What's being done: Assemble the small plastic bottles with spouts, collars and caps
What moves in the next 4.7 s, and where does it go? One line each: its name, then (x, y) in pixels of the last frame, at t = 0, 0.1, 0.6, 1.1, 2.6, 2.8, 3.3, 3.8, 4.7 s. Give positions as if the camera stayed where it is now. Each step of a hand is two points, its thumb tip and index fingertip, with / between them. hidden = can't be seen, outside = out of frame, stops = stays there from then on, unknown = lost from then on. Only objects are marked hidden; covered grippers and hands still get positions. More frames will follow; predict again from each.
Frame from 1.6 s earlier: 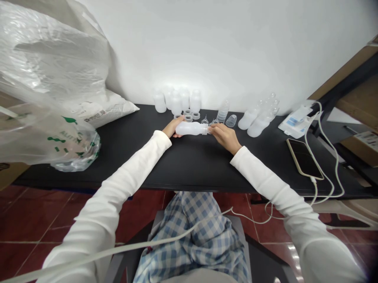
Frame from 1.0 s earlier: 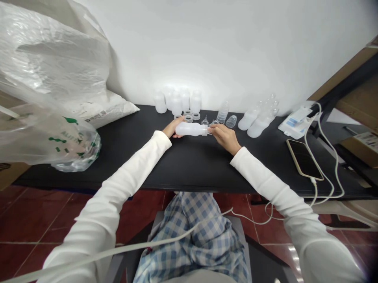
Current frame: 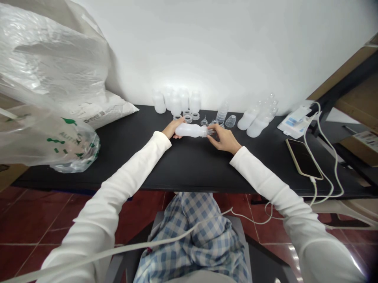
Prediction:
frosted plastic bottle: (190, 130) (190, 130) (191, 131) (191, 130) (194, 128) (193, 127) (196, 128) (199, 125) (186, 123)
screw collar with clear spout: (206, 131) (206, 131) (207, 131) (208, 130) (209, 131) (208, 130) (212, 130) (214, 127) (200, 126)
left hand: (186, 114)/(187, 129) (187, 115)/(187, 129) (187, 114)/(187, 129) (189, 115)/(189, 128) (193, 124)/(193, 122) (192, 121)/(191, 121) (195, 132)/(195, 123) (198, 132)/(198, 121) (180, 113)/(183, 116)
right hand: (206, 137)/(207, 129) (205, 138)/(207, 130) (207, 135)/(207, 135) (204, 137)/(208, 129) (208, 130)/(209, 124) (203, 137)/(207, 125) (208, 129)/(213, 133) (214, 126)/(214, 129) (228, 123)/(230, 118)

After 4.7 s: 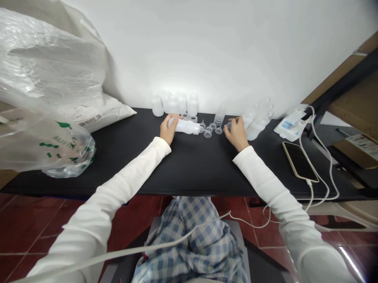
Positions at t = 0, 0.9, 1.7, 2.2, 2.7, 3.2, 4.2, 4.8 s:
frosted plastic bottle: (184, 126) (183, 125) (186, 132) (190, 137) (195, 133) (190, 131) (197, 127) (229, 133)
screw collar with clear spout: (198, 129) (197, 128) (199, 135) (203, 140) (207, 136) (204, 133) (212, 127) (237, 122)
clear dome cap: (229, 126) (206, 130) (205, 136) (208, 141) (211, 137) (209, 133) (216, 127) (239, 118)
left hand: (178, 117)/(181, 119) (175, 116)/(179, 120) (181, 120)/(183, 126) (188, 122)/(189, 131) (190, 124)/(189, 126) (185, 120)/(187, 125) (197, 132)/(192, 120) (199, 144)/(203, 133)
right hand: (225, 126)/(227, 121) (209, 134)/(209, 126) (202, 144)/(206, 139) (200, 143)/(205, 139) (209, 126)/(212, 135) (205, 129)/(207, 129) (214, 118)/(214, 127) (232, 117)/(237, 111)

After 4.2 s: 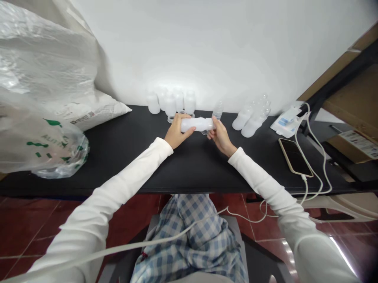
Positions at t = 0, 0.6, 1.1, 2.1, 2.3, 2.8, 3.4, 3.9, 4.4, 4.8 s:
frosted plastic bottle: (194, 124) (226, 130) (237, 125) (239, 122) stops
screw collar with clear spout: (210, 124) (234, 118) (238, 116) (245, 112) stops
clear dome cap: (214, 124) (236, 114) (240, 112) (248, 107) stops
white screw collar ring: hidden (177, 125) (177, 124) (180, 128) (182, 127) (191, 125) (197, 129) stops
clear silicone spout: (216, 127) (216, 127) (216, 127) (216, 128) (217, 128) (207, 126) (200, 129) (200, 129) stops
left hand: (194, 129)/(190, 118) (196, 141)/(200, 131) (184, 131)/(181, 122) (182, 131)/(179, 124) (185, 130)/(181, 125) (188, 122)/(192, 124) (196, 127)/(194, 123) (197, 128)/(194, 124) (198, 131)/(194, 126) (200, 134)/(193, 126)
right hand: (211, 115)/(212, 124) (229, 114)/(234, 108) (240, 110)/(246, 101) (215, 129)/(214, 126) (214, 130)/(215, 126) (207, 127)/(204, 125) (200, 129)/(201, 126) (200, 128)/(200, 124) (196, 132)/(201, 126) (195, 135)/(198, 129)

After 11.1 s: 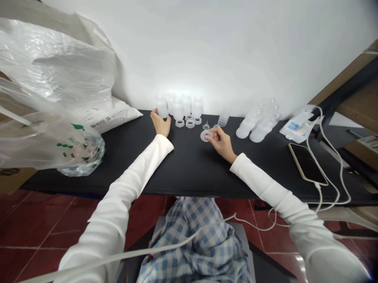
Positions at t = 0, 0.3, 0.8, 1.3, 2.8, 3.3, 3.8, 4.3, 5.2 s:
white screw collar ring: (206, 136) (205, 133) (203, 130) (210, 132) (211, 134) (208, 140) (208, 136) (213, 138) (218, 134)
clear silicone spout: (207, 135) (206, 134) (206, 131) (213, 133) (215, 134) (213, 140) (213, 136) (217, 138) (221, 134)
frosted plastic bottle: (162, 108) (160, 106) (158, 105) (193, 128) (196, 135) (194, 139) (193, 136) (198, 138) (204, 134)
left hand: (167, 119)/(158, 108) (168, 116)/(155, 103) (164, 113)/(153, 106) (186, 132)/(194, 124) (193, 131)/(194, 129) (193, 132)/(194, 134) (192, 123)/(192, 131) (199, 128)/(196, 132) (202, 139)/(205, 129)
right hand: (205, 136)/(208, 134) (206, 137)/(203, 133) (207, 137)/(204, 131) (211, 134)/(209, 131) (212, 133)/(210, 134) (207, 141)/(208, 139) (206, 142)/(205, 133) (215, 132)/(213, 140) (221, 127)/(217, 136)

